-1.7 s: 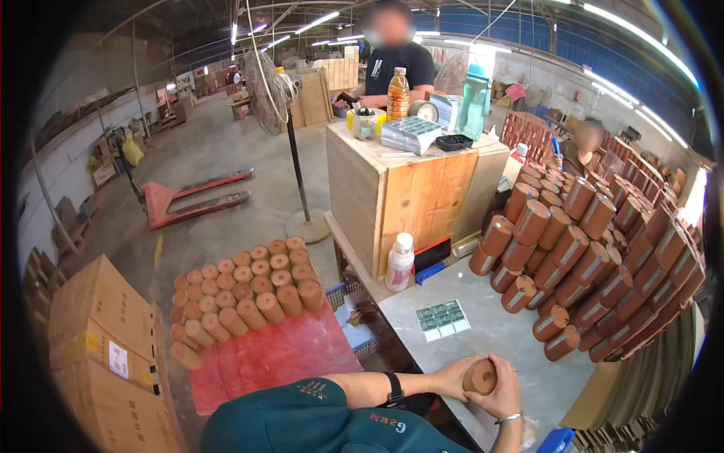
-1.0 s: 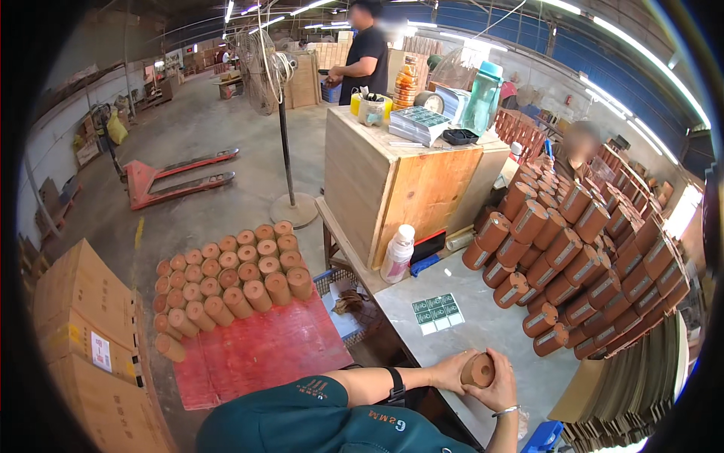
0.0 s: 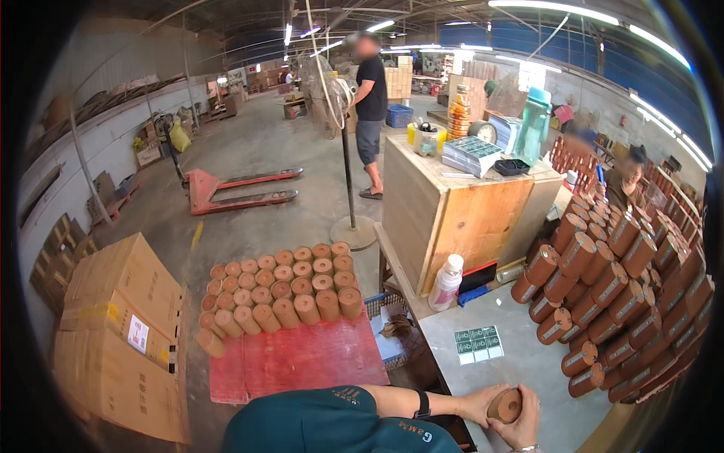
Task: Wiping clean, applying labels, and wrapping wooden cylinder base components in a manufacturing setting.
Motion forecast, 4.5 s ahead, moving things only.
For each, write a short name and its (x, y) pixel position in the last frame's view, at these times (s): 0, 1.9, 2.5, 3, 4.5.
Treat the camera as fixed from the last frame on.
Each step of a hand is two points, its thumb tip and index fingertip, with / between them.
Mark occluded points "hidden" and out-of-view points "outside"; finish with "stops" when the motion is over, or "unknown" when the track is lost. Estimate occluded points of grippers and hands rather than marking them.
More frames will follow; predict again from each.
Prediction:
cardboard-wrapped wooden cylinder: (505, 407) (493, 425) (491, 425) (484, 425) (501, 419)
left hand: (494, 427)/(515, 392) (496, 404)/(500, 401) (486, 414)/(497, 403) (479, 422)/(497, 410) (489, 411)/(488, 405)
right hand: (490, 423)/(520, 387) (489, 440)/(507, 437) (481, 443)/(499, 439) (481, 441)/(488, 440) (499, 426)/(516, 418)

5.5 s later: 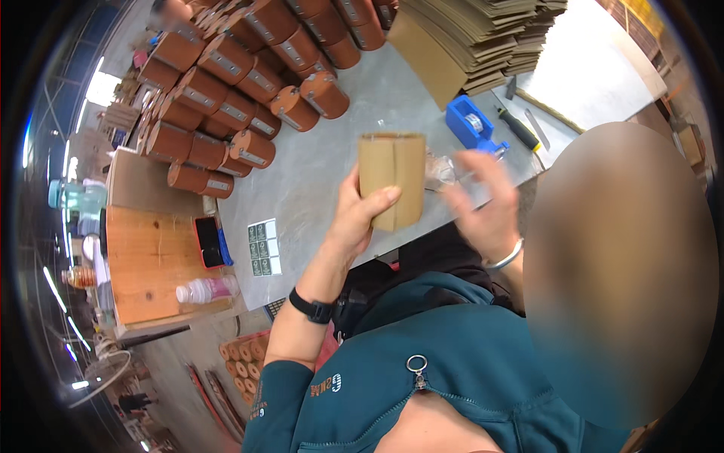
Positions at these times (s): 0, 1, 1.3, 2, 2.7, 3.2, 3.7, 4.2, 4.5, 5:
cardboard-wrapped wooden cylinder: (391, 179) (463, 124) (467, 125) (458, 142) (373, 186) (284, 295) (301, 348) (341, 409) (345, 415) (345, 430)
left hand: (399, 188)/(396, 156) (469, 129)/(462, 111) (476, 131)/(466, 109) (472, 161)/(448, 122) (359, 196)/(362, 154) (273, 314)/(281, 264) (292, 355)/(302, 330) (339, 414)/(338, 401) (344, 418)/(347, 410) (342, 430)/(346, 426)
right hand: (449, 192)/(459, 159) (509, 163)/(509, 179) (509, 160)/(516, 170) (471, 148)/(485, 158) (377, 194)/(383, 132) (289, 299)/(272, 240) (324, 295)/(308, 281) (335, 277)/(327, 267) (331, 279)/(322, 270) (334, 288)/(325, 279)

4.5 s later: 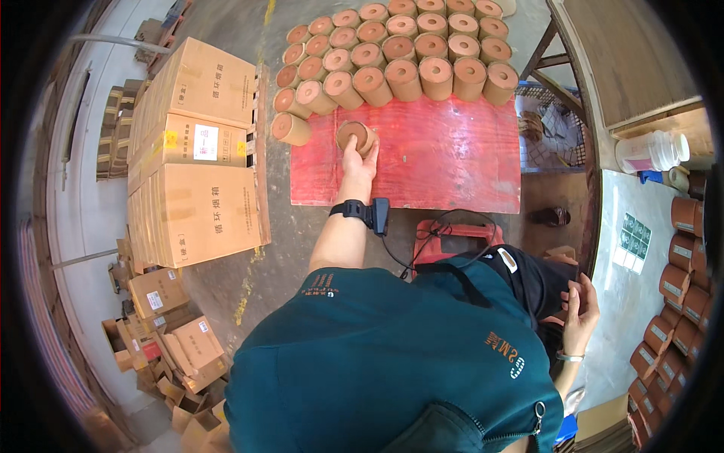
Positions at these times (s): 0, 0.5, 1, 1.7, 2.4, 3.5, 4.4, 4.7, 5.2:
cardboard-wrapped wooden cylinder: (354, 137) (322, 122) (318, 126) stops
brown cylinder with metal brackets: hidden hidden hidden hidden (603, 334) (606, 345) stops
white wiping rag: (575, 400) (575, 400) (575, 400) (564, 391) (584, 383) (582, 378) (574, 360) stops
left hand: (348, 132)/(355, 133) (321, 116)/(324, 117) (363, 108)/(370, 114) unknown
right hand: (573, 289)/(581, 273) (566, 291)/(574, 275) (595, 363)/(605, 362) (543, 392)/(563, 387) (578, 380)/(584, 377) (577, 365)/(607, 370) (562, 347)/(604, 351) (564, 349)/(604, 351) (566, 353)/(606, 347)

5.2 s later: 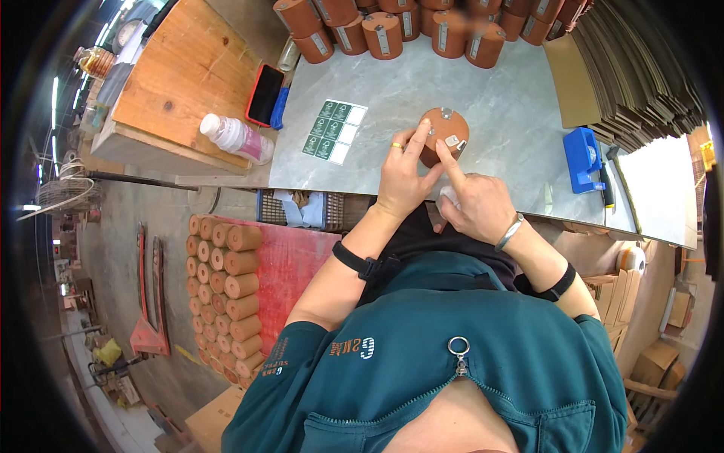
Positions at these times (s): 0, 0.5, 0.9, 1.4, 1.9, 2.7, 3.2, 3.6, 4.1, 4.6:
white wiping rag: (448, 198) (453, 184) (457, 173) (461, 160) (469, 168) (522, 147) stops
black and yellow screwdriver: (608, 190) (608, 190) (608, 190) (608, 190) (608, 190) (604, 182) (577, 158) (525, 121) (485, 100) (470, 95)
left hand: (440, 163)/(424, 121) (451, 163)/(419, 105) (451, 162)/(414, 102) (450, 164)/(414, 108) (450, 165)/(418, 106) (451, 158)/(454, 112) (461, 163)/(449, 113) (460, 163)/(426, 117) stops
right hand: (452, 200)/(443, 143) (476, 150)/(449, 106) (476, 149)/(444, 100) (474, 156)/(450, 104) (471, 166)/(467, 116) (614, 191)/(621, 182) (626, 181)/(628, 184) (535, 130)/(538, 107) (497, 110)/(492, 84) (474, 96)/(485, 78)

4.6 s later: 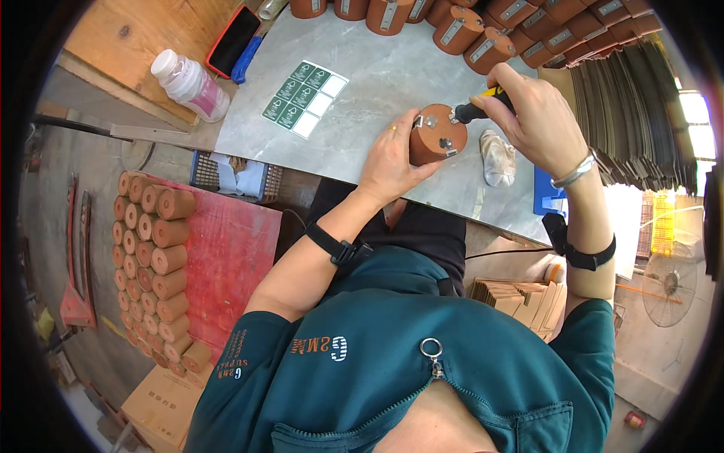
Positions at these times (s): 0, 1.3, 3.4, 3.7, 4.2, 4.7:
brown cylinder with metal brackets: (437, 135) (478, 141) (476, 187) (439, 165) (449, 160) (472, 168)
white wiping rag: (498, 159) (498, 159) (497, 127) (510, 164) (518, 189) (518, 189)
black and yellow screwdriver: (484, 104) (581, 220) (549, 225) stops
left hand: (438, 164)/(417, 108) (448, 155)/(459, 118) (410, 105)/(446, 127) (366, 101)/(428, 122) (385, 101)/(425, 116) (391, 104)/(412, 110)
right hand: (483, 105)/(501, 91) (582, 228)/(586, 225) (489, 118)/(491, 114) (502, 157)/(506, 154) (498, 162)/(518, 146) (451, 156)/(449, 134)

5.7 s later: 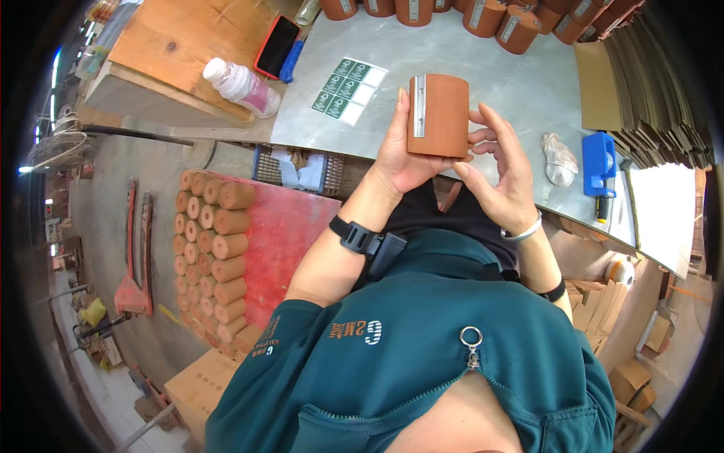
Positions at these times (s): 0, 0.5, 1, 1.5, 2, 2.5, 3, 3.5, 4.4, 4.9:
brown cylinder with metal brackets: (439, 116) (475, 109) (485, 119) (471, 113) (480, 109) stops
sheet of green labels: (348, 91) (348, 91) (348, 91) (348, 91) (364, 80) (434, 97) (390, 94) (370, 104) (334, 81) (332, 74)
single green label with white back: hidden hidden hidden hidden hidden hidden (427, 121) (416, 135) (473, 114) (485, 156)
left hand: (397, 89)/(459, 97) (417, 83)/(457, 88) (418, 86)/(452, 98) (404, 91)/(378, 65) (374, 80)/(359, 77) (440, 106)/(443, 87) (408, 122)/(411, 103) (417, 139)/(406, 116) (336, 108)/(314, 85) (464, 153)/(470, 146)
right hand: (458, 167)/(479, 106) (469, 145)/(486, 110) (474, 145)/(487, 115) (480, 138)/(497, 107) (522, 137)/(535, 117) (477, 126)/(487, 128) (449, 133)/(458, 117) (438, 149)/(438, 138) (491, 121)/(488, 108) (505, 164)/(511, 124)

